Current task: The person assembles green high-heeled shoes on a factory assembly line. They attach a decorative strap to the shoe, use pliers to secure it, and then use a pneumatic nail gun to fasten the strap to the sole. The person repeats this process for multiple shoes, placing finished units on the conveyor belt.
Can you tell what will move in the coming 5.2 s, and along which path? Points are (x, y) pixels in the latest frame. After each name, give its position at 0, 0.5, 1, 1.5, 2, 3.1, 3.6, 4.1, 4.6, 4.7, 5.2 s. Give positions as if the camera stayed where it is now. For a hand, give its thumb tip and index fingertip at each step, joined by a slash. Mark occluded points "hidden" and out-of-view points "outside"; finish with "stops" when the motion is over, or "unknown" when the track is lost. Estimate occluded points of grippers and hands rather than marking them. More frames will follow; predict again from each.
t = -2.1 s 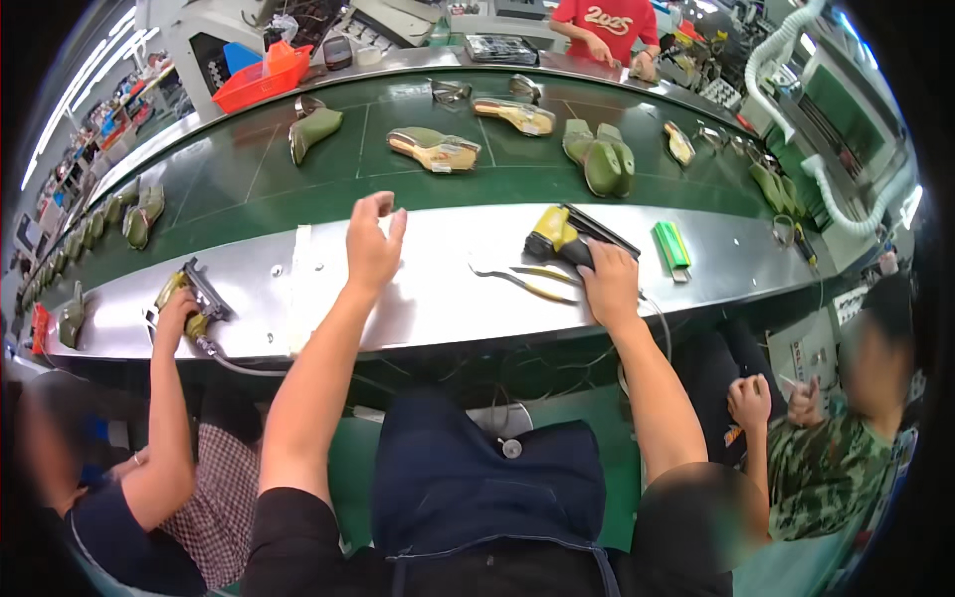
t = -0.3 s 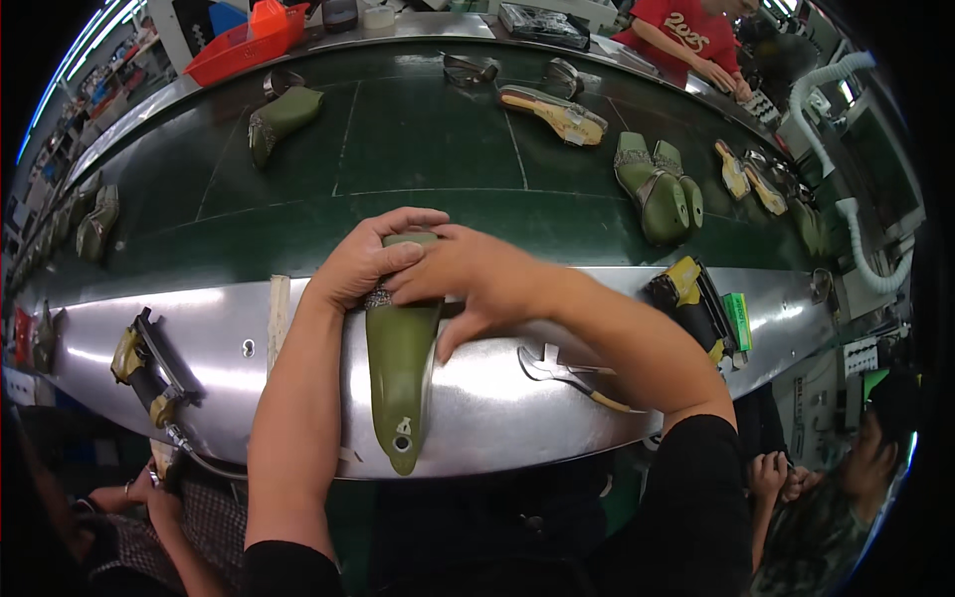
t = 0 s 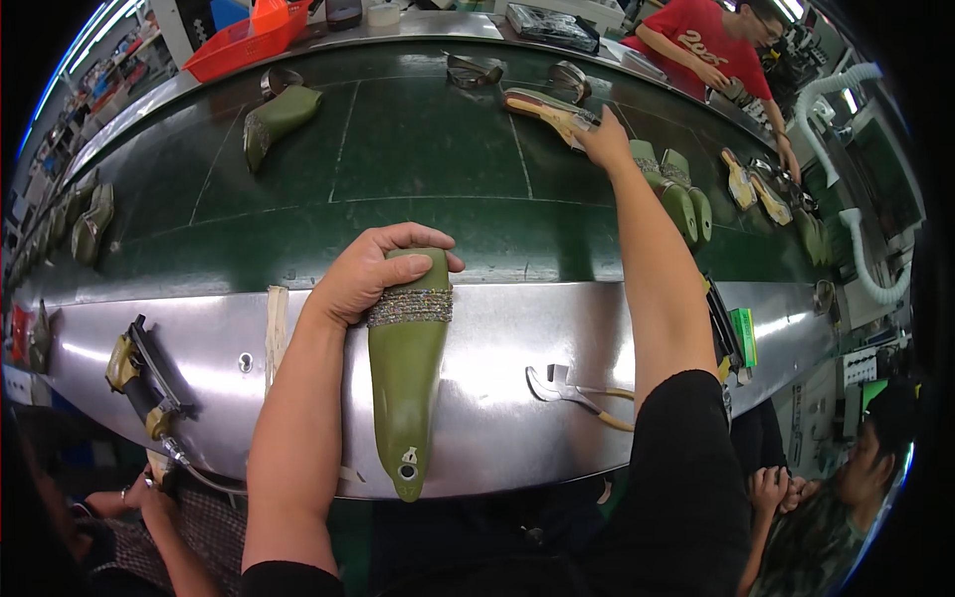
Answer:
green shoe last with glitter band: (552, 115) (534, 135) (576, 293) (482, 327) (487, 356) stops
metallic brown ankle strap: (475, 72) (475, 72) (475, 72) (475, 72) (475, 72) (537, 82) (350, 215) (707, 339) (631, 450) (647, 448) (661, 502)
metallic brown ankle strap: (569, 81) (569, 81) (569, 81) (569, 81) (569, 81) (569, 81) (404, 205) (467, 339) (389, 450) (404, 442) (429, 471)
left hand: (423, 266)/(439, 247) (415, 259)/(430, 243) (417, 258)/(437, 239) (419, 259)/(437, 239) (425, 270)/(438, 251) (450, 268)/(460, 243) (309, 226)/(352, 186) outside outside outside outside
right hand: (561, 124)/(586, 99) (548, 140)/(560, 118) (686, 129)/(640, 175) (505, 250)/(524, 271) (459, 103)/(461, 84) (526, 102)/(529, 101) (429, 266)/(438, 251) (625, 401)/(586, 370) (568, 500)/(527, 468) (580, 497)/(541, 464) (595, 543)/(562, 512)

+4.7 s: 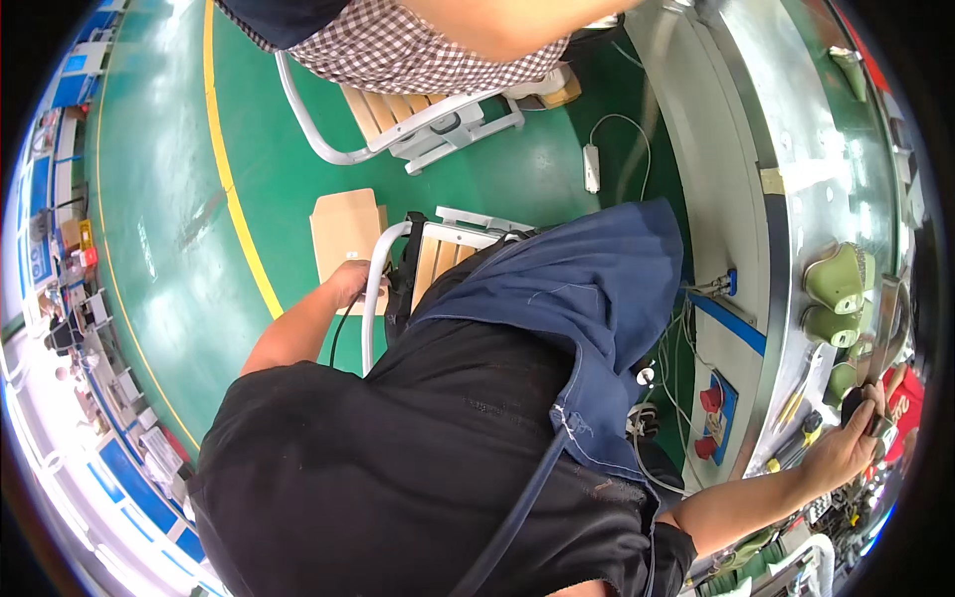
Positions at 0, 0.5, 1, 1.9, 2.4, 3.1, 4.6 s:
metallic brown ankle strap: (877, 424) (866, 440) (862, 446) (852, 435) (838, 441) (811, 477) (807, 437)
metallic brown ankle strap: (888, 328) (881, 342) (875, 344) (860, 343) (854, 357) (789, 371) (825, 156)
left hand: (383, 270)/(382, 272) (405, 253)/(409, 233) (407, 240)/(410, 238) (408, 225)/(408, 222) (406, 229)/(414, 215) (424, 188)/(424, 174) (837, 370)/(823, 370)
right hand: (872, 407)/(872, 386) (860, 425)/(860, 404) (854, 428)/(854, 407) (843, 423)/(843, 403) (834, 434)/(834, 415) (780, 455)/(776, 448) (804, 471)/(807, 449)

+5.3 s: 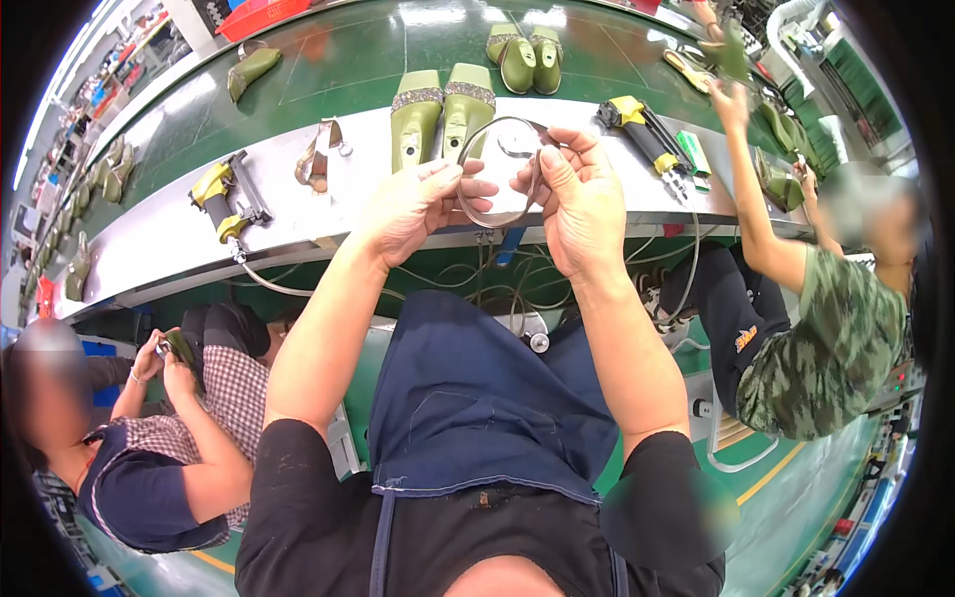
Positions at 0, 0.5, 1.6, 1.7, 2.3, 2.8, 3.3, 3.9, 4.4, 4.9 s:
green shoe last with glitter band: (415, 122) (415, 122) (414, 124) (415, 111) (402, 130) (511, 375) (521, 395) (529, 388) (530, 383) (531, 380)
metallic brown ankle strap: (501, 172) (481, 162) (394, 153) (399, 150) (402, 137) (507, 400) (547, 340) (548, 324) (552, 318) (553, 314)
left hand: (452, 160)/(477, 164) (447, 122)/(460, 118) (421, 107)/(433, 111) (417, 105)/(431, 111) (405, 116)/(420, 100) (480, 399)/(504, 325) (547, 379)/(537, 378) (534, 329)/(537, 325) (543, 325)/(547, 316) (543, 327)/(550, 310)
right hand: (545, 149)/(548, 133) (535, 159)/(538, 157) (386, 174)/(436, 118) (375, 172)/(435, 116) (396, 164)/(434, 126) (529, 382)/(515, 359) (552, 343)/(547, 353) (551, 339)/(548, 338) (556, 334)/(558, 322) (560, 326)/(560, 315)

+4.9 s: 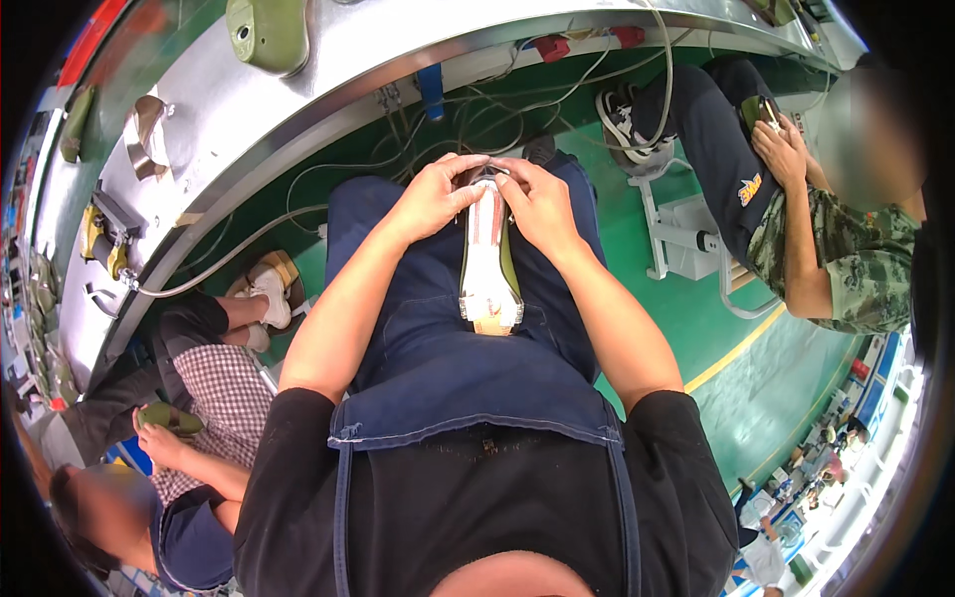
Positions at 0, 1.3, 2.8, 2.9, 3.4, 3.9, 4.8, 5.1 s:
yellow-handled pliers: outside outside outside outside (545, 143) (531, 240) stops
metallic brown ankle strap: (489, 167) (489, 170) (486, 190) stops
left hand: (481, 187)/(486, 163) (481, 185)/(482, 171) (503, 276)/(500, 255) (504, 275)/(499, 253) (508, 275)/(488, 234) (511, 278)/(474, 210) stops
right hand: (502, 180)/(500, 165) (499, 189)/(496, 176) (448, 37)/outside (423, 17)/outside (528, 156)/(516, 144) (534, 254)/(533, 234) stops

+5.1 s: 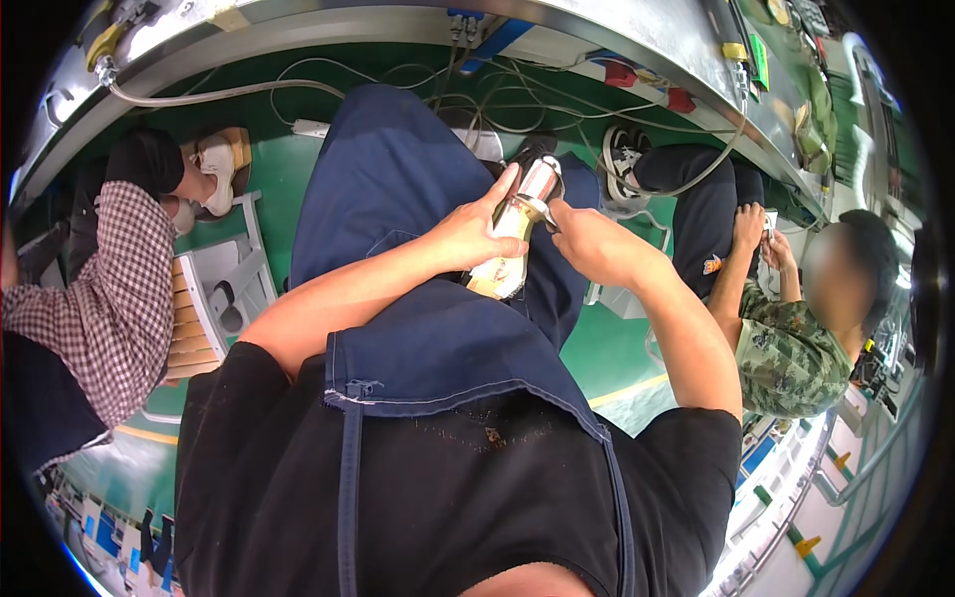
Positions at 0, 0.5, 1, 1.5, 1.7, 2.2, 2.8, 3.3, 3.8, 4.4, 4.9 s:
yellow-handled pliers: (555, 225) (556, 222) (556, 217) (557, 224) (571, 209) (544, 207) (591, 265) (605, 235) (590, 229) (570, 234) (562, 235)
green shoe last with glitter band: (515, 228) (516, 226) (516, 223) (512, 223) (509, 223) (511, 225) (539, 228) (584, 171) (591, 179) (591, 184) (590, 187)
left hand: (522, 253)/(508, 163) (523, 250)/(511, 162) (520, 245)/(509, 163) (517, 189)/(517, 202) (520, 191)/(510, 199) (527, 199)/(506, 194) (535, 195)/(538, 221) (550, 201)/(549, 146) (549, 206)/(561, 154) (541, 207)/(563, 158) (536, 203)/(569, 160)
right hand: (559, 238)/(563, 223) (562, 234)/(568, 219) (572, 229)/(569, 218) (569, 244)/(570, 233) (577, 221)/(567, 188) (549, 222)/(528, 160) (579, 264)/(577, 251) (595, 235)/(592, 227) (580, 223)/(570, 221) (564, 225)/(559, 248) (564, 221)/(548, 230)

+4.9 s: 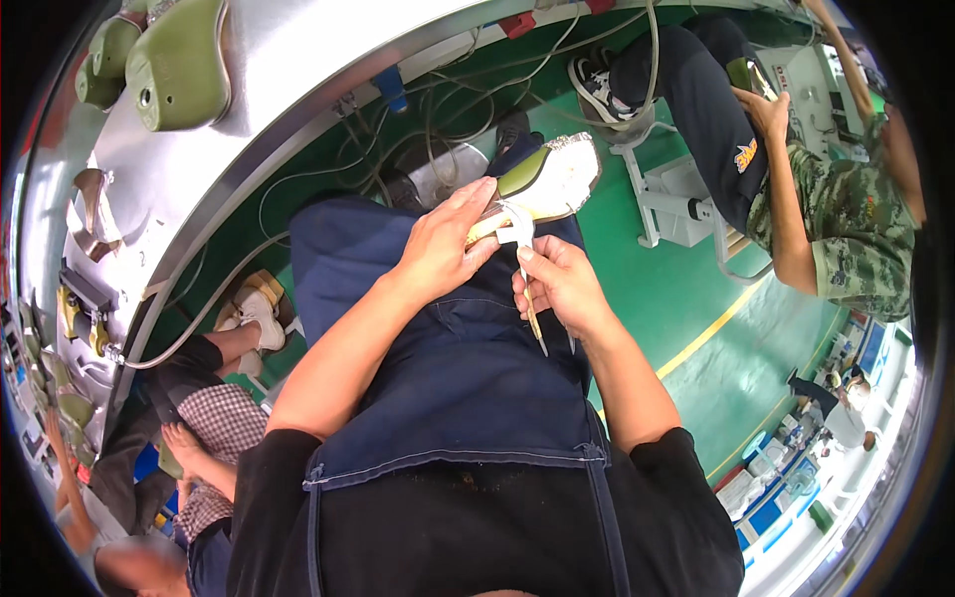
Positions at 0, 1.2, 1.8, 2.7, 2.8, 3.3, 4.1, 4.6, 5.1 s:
yellow and black pneumatic nail gun: outside outside outside outside outside (602, 6) (555, 283) stops
yellow-handled pliers: (527, 263) (526, 259) (523, 266) outside outside hidden hidden hidden hidden
left hand: (489, 241)/(493, 179) (491, 241)/(498, 187) (488, 245)/(505, 205) (492, 244)/(505, 208) (493, 246)/(505, 208) (495, 244)/(509, 202) (497, 242)/(507, 202) (506, 249)/(515, 216) (509, 255)/(522, 225)
right hand: (521, 247)/(517, 258) (521, 236)/(522, 267) (518, 244)/(513, 269) outside outside (566, 2)/outside (555, 317)/(562, 285) (559, 309)/(569, 302) (560, 311)/(573, 291)

